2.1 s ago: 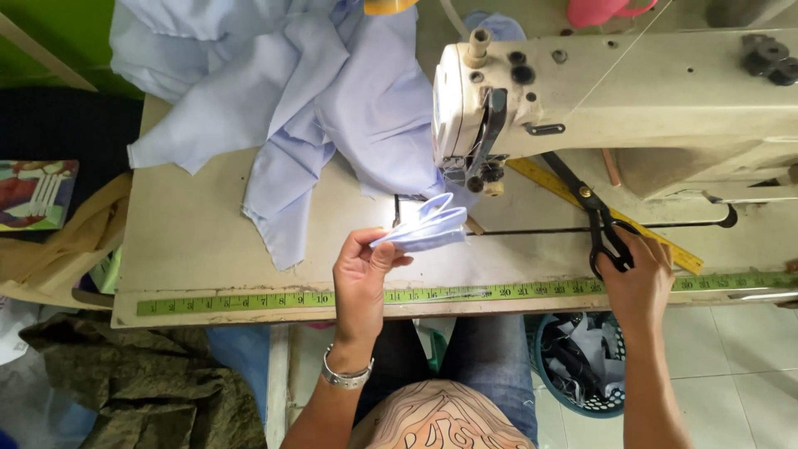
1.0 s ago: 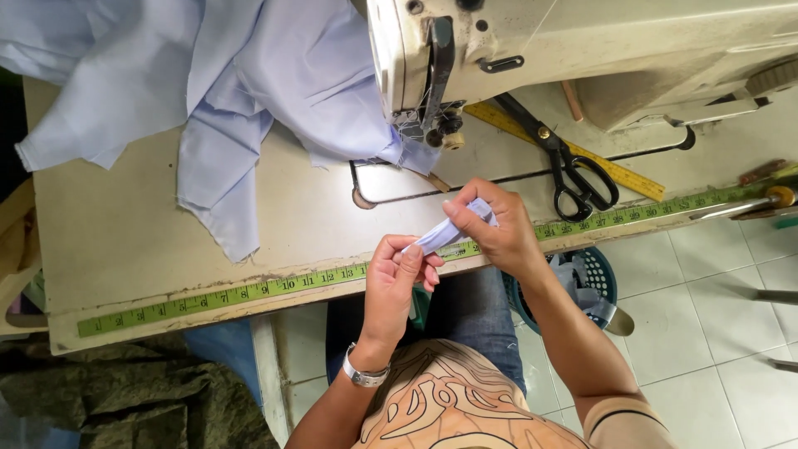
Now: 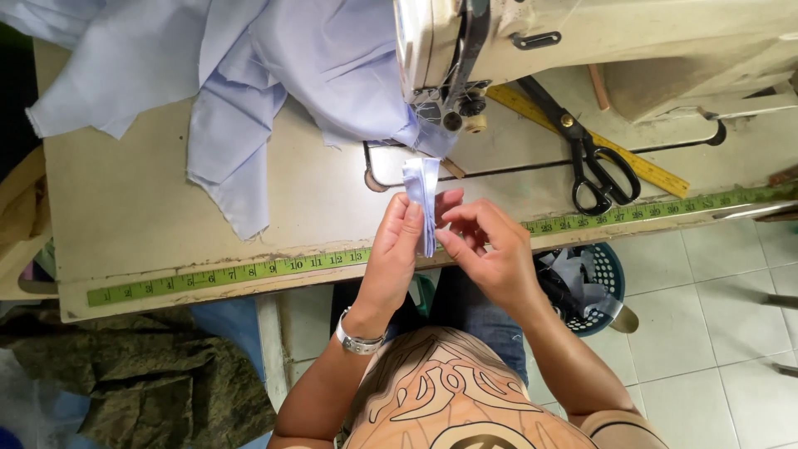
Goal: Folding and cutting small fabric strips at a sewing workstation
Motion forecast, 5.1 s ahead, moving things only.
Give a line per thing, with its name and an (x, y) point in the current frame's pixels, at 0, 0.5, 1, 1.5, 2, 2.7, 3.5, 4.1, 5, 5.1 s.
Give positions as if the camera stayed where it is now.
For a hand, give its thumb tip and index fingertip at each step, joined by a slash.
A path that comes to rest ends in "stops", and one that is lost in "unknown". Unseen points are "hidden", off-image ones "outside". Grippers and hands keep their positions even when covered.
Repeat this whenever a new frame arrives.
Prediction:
black tailor's scissors: (574, 130) (574, 130) (574, 130) (574, 130) (574, 130) (576, 126) (512, 315) (518, 322) (516, 333) (510, 331)
bundle of folded light blue fabric strips: (424, 202) (450, 218) (468, 229) (463, 233) (478, 254) (423, 232) (409, 223) (416, 226) stops
left hand: (415, 201)/(433, 198) (441, 220)/(462, 227) (453, 237)/(475, 244) (455, 238)/(462, 237) (490, 264)/(489, 275) (419, 231)/(436, 245) (404, 231)/(418, 246) (410, 231)/(424, 246) (411, 237)/(414, 259) (411, 236)/(420, 255)
right hand: (441, 232)/(446, 217) (464, 207)/(452, 177) (482, 203)/(477, 187) (471, 231)/(464, 222) (485, 247)/(475, 243) (595, 191)/(606, 171) (557, 358)/(544, 371) (563, 363)/(552, 377) (538, 382)/(548, 388) (544, 377)/(540, 388)

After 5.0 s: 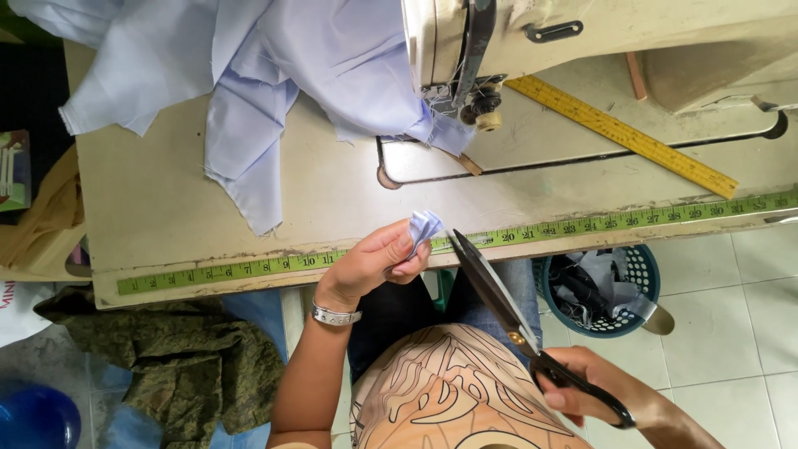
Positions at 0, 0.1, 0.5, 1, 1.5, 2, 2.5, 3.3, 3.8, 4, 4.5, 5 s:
black tailor's scissors: (521, 342) (514, 340) (515, 336) (516, 332) (504, 324) (585, 128) (571, 137) (571, 137) (578, 157) (579, 266) (504, 310) (509, 304)
bundle of folded light blue fabric strips: (421, 232) (423, 231) (424, 231) (430, 232) (418, 250) (421, 242) (476, 225) (440, 197) (409, 214) (404, 199) (408, 215) (418, 217)
left hand: (413, 240)/(417, 262) (413, 239)/(422, 258) (418, 239)/(422, 258) (422, 242)/(428, 261) (409, 256)/(413, 279) (407, 247)/(407, 252) (445, 225)/(446, 236) (452, 211)/(475, 224) (414, 243)/(418, 262) (409, 228)/(411, 247) (407, 238)/(403, 265) (413, 241)/(409, 263)
right hand: (543, 393)/(556, 398) (549, 390)/(547, 399) (546, 382)/(546, 392) (546, 378)/(551, 386) (537, 366)/(557, 383) (573, 178)/(624, 163) (481, 273)/(484, 205) (510, 224)/(513, 206) (611, 226)/(613, 199) (587, 343)/(571, 309) (531, 358)/(539, 359) (533, 351)/(548, 357)

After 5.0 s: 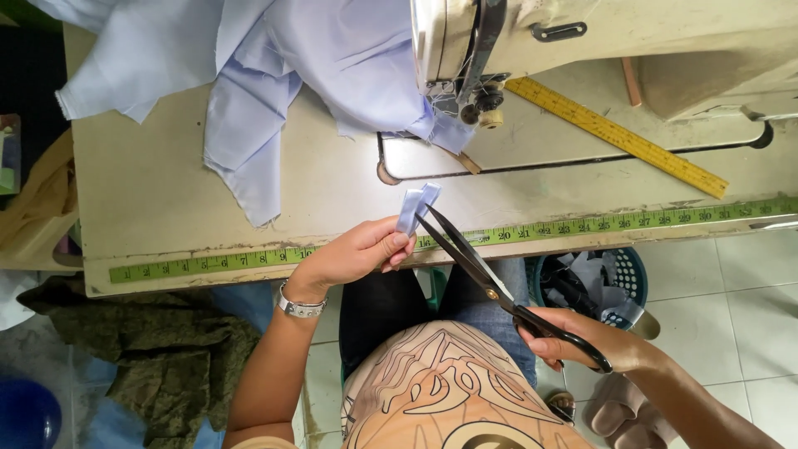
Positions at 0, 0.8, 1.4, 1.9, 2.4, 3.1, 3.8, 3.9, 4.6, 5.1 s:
black tailor's scissors: (501, 299) (530, 298) (498, 312) (516, 294) (493, 313) (598, 197) (617, 113) stops
bundle of folded light blue fabric strips: (414, 212) (397, 225) (403, 234) (384, 227) (397, 231) (382, 189) (387, 186) (388, 185) (418, 187) (439, 193)
single light blue fabric strip: hidden hidden hidden hidden hidden hidden hidden hidden (504, 176) (528, 148)
left hand: (409, 235)/(404, 257) (386, 245)/(380, 267) (394, 257)/(392, 278) (374, 252)/(376, 270) (385, 259)/(381, 280) (388, 214)/(399, 230) (388, 199)/(418, 195) (386, 195)/(418, 194) (417, 211)/(435, 217) (434, 216)/(449, 229)
right hand: (525, 346)/(538, 353) (538, 352)/(560, 367) (527, 359)/(537, 365) (525, 345)/(541, 356) (519, 361)/(526, 368) (603, 232)/(626, 233) (615, 182)/(638, 148) (611, 182)/(629, 149) (514, 165)/(511, 172) (462, 188)/(462, 179)

